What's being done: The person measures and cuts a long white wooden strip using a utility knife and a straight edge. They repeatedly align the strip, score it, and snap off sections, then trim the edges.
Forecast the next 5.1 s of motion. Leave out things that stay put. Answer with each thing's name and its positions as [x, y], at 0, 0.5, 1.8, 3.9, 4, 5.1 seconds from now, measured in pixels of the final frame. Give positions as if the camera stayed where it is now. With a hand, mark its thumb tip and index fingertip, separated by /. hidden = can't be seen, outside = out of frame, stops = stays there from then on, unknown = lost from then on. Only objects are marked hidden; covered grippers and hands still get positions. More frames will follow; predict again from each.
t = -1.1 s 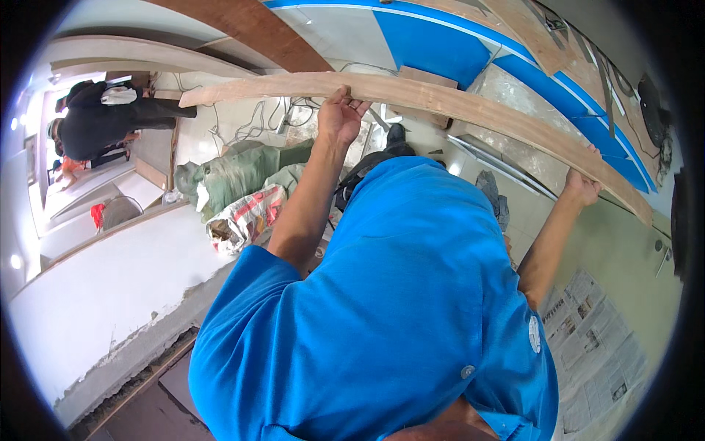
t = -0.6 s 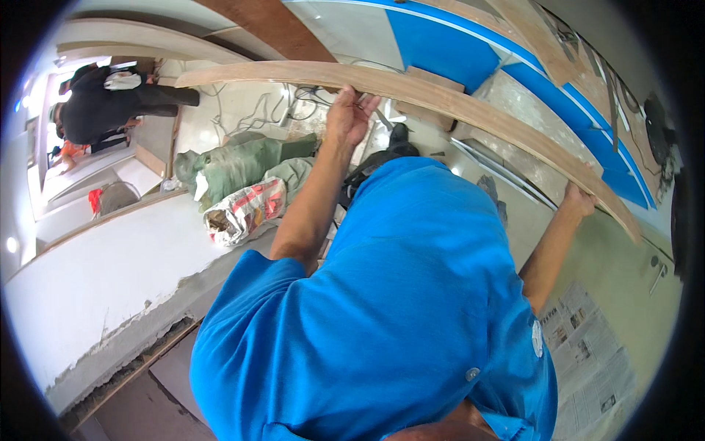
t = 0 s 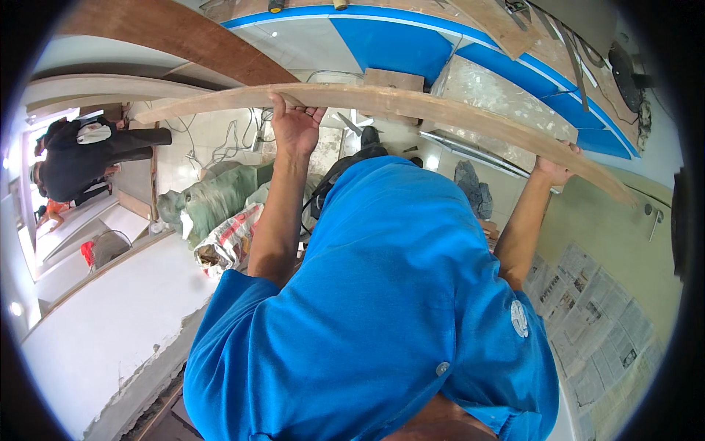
long wooden strip with white face: [402, 103] [459, 130] [477, 140] [656, 254] [653, 244] [335, 60]
left hand: [273, 95]/[299, 87] [273, 104]/[285, 103] [310, 127]/[308, 126] [480, 169]/[477, 177] [478, 165]/[476, 172] [187, 16]/[159, 2]
right hand: [578, 166]/[579, 150] [558, 159]/[558, 143] [516, 141]/[530, 139] unknown

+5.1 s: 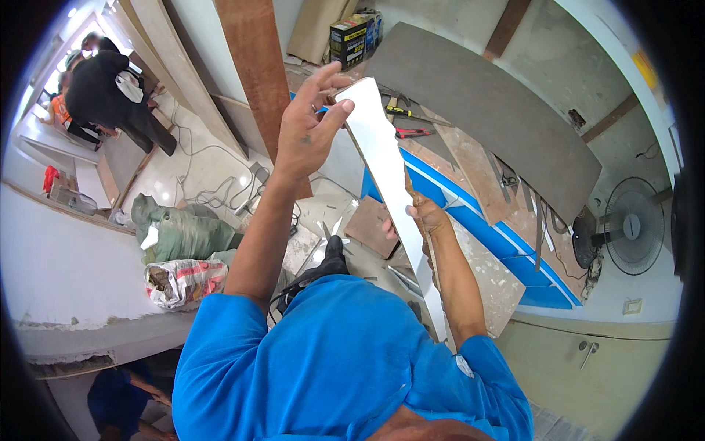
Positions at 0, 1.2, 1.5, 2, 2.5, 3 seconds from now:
long wooden strip with white face: [399, 198] [381, 196] [377, 171] [356, 173] [339, 184] [332, 188]
red utility knife: [411, 132] [424, 136] [396, 137] [289, 147] [263, 154] [252, 159]
left hand: [350, 105]/[339, 71] [418, 140]/[422, 137] [362, 143]/[365, 144] [293, 138]/[293, 129] [270, 143]/[274, 129] [257, 151]/[265, 138]
right hand: [410, 207]/[386, 202] [379, 211]/[398, 187] [373, 195]/[393, 175] [352, 203]/[368, 182] [333, 212]/[350, 190] [326, 214]/[343, 193]

